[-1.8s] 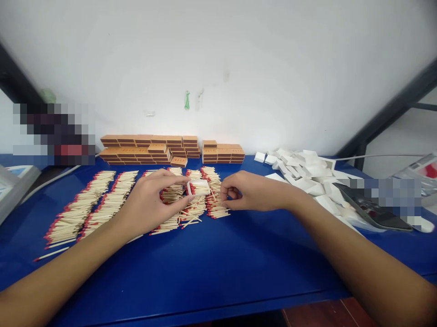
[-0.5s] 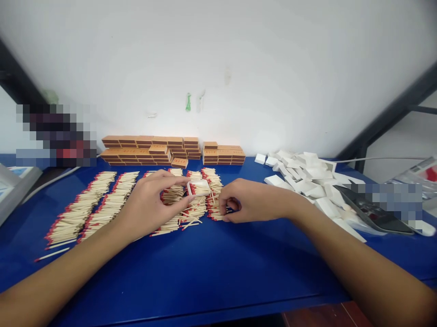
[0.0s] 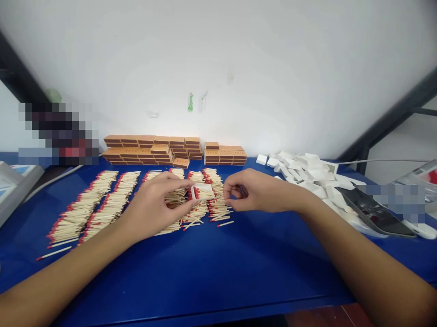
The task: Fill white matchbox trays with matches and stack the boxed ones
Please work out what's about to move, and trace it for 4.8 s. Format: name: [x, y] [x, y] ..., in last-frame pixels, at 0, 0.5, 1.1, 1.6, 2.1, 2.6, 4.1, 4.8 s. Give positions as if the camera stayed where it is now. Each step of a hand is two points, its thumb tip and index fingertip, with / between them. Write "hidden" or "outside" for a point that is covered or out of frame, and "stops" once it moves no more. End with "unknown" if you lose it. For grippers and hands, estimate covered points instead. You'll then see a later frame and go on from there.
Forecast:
red-tipped match: [226, 223] [226, 223] [224, 227] [217, 210] [208, 195] hidden hidden hidden
right hand: [233, 205]/[233, 206] [224, 200]/[225, 202] [233, 225]/[234, 226] [222, 215]/[224, 215] [214, 190]/[218, 195] [226, 227]/[225, 227] [212, 192]/[222, 194] [215, 200]/[220, 202]

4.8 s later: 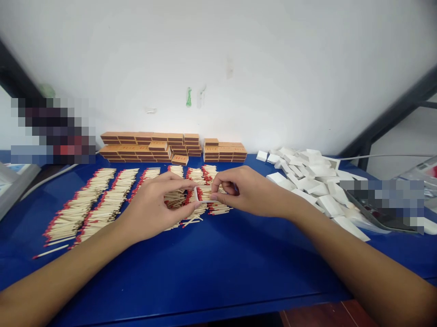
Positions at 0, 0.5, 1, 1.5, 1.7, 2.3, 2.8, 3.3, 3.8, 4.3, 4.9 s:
white matchbox tray: [206, 193] [205, 195] [205, 191] [207, 192] [206, 192] [206, 192] [200, 184] [200, 185] [202, 188] [206, 195] [207, 193]
left hand: [200, 201]/[200, 186] [200, 202]/[201, 187] [199, 200]/[199, 184] [199, 200]/[199, 184] [200, 200]/[199, 185] [199, 200]/[198, 184] [194, 192]/[191, 179] [195, 194]/[192, 181] [196, 197]/[194, 182] [202, 203]/[204, 186] [201, 200]/[201, 185]
right hand: [215, 197]/[219, 199] [214, 194]/[219, 198] [214, 191]/[219, 194] [216, 184]/[223, 187] [215, 185]/[222, 189] [212, 187]/[218, 191] [228, 216]/[229, 214] [230, 208]/[233, 208] [228, 199]/[230, 200] [212, 193]/[215, 192] [213, 189]/[220, 192]

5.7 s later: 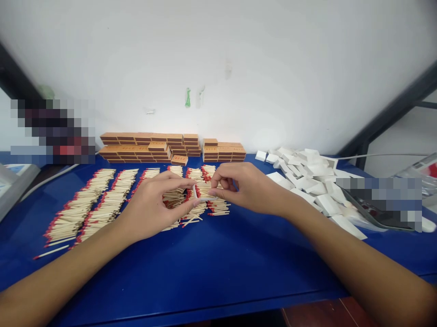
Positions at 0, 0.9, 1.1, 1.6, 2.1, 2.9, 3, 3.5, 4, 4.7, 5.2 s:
red-tipped match: hidden hidden [224, 217] [223, 220] [207, 191] hidden hidden hidden hidden hidden hidden
right hand: [214, 191]/[217, 191] [227, 208]/[226, 211] [229, 209]/[228, 215] [234, 221]/[234, 222] [214, 190]/[218, 193] [214, 194]/[216, 196] [213, 193]/[216, 195] [212, 189]/[217, 192] [220, 197]/[222, 198] [227, 212]/[229, 215] [219, 196]/[222, 198]

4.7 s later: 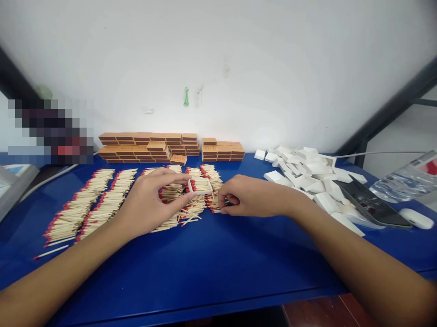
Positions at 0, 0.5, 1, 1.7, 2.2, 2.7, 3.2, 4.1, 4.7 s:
right hand: [226, 210]/[228, 214] [218, 195]/[221, 197] [211, 187]/[212, 191] [222, 207]/[226, 210] [227, 215]/[230, 217] [226, 213]/[230, 216] [223, 215]/[225, 217] [216, 189]/[222, 191] [215, 192]/[214, 195]

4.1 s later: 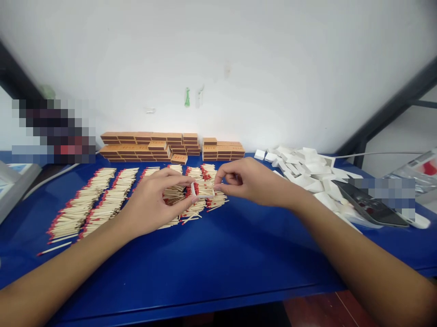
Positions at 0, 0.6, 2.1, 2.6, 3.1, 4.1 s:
white matchbox tray: [203, 190] [204, 192] [203, 190] [204, 188] [165, 152] [186, 168]
orange matchbox sleeve: [179, 158] [179, 158] [179, 158] [179, 158] [188, 156] [209, 152]
left hand: [197, 198]/[197, 184] [199, 200]/[198, 184] [200, 199]/[198, 184] [199, 197]/[196, 182] [163, 162]/[163, 153] [181, 176]/[179, 167]
right hand: [216, 189]/[222, 191] [215, 192]/[214, 195] [211, 193]/[216, 192] [213, 183]/[218, 185] [188, 162]/[189, 157] [210, 158]/[208, 164]

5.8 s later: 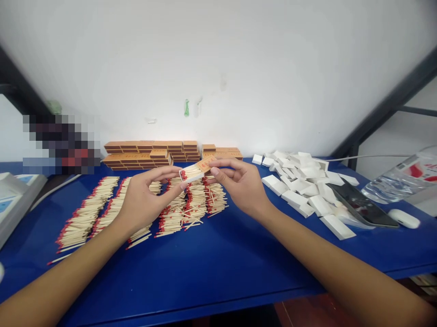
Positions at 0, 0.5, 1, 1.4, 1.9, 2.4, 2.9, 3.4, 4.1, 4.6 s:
white matchbox tray: [191, 174] [190, 173] [192, 179] [195, 184] [199, 258] [199, 258] [199, 258] [199, 258] [203, 257] [236, 249]
orange matchbox sleeve: [207, 164] [205, 164] [194, 178] [196, 184] [199, 256] [199, 256] [199, 256] [199, 256] [204, 255] [237, 247]
red-tipped match: hidden hidden hidden hidden [182, 281] [182, 281] [182, 281] [182, 281] [190, 276] [195, 263]
left hand: [186, 185]/[183, 173] [187, 184]/[182, 173] [192, 192]/[184, 175] [186, 186]/[186, 181] [183, 183]/[182, 176] [157, 166]/[161, 156] [170, 308]/[154, 305] [171, 279]/[164, 292] [182, 281]/[188, 274] [195, 261]/[197, 247]
right hand: [213, 170]/[210, 166] [209, 174]/[210, 156] [204, 183]/[197, 165] [201, 189]/[193, 176] [194, 207]/[197, 204] [207, 275]/[207, 276] outside outside [224, 315]/[223, 323] [248, 259]/[243, 254]

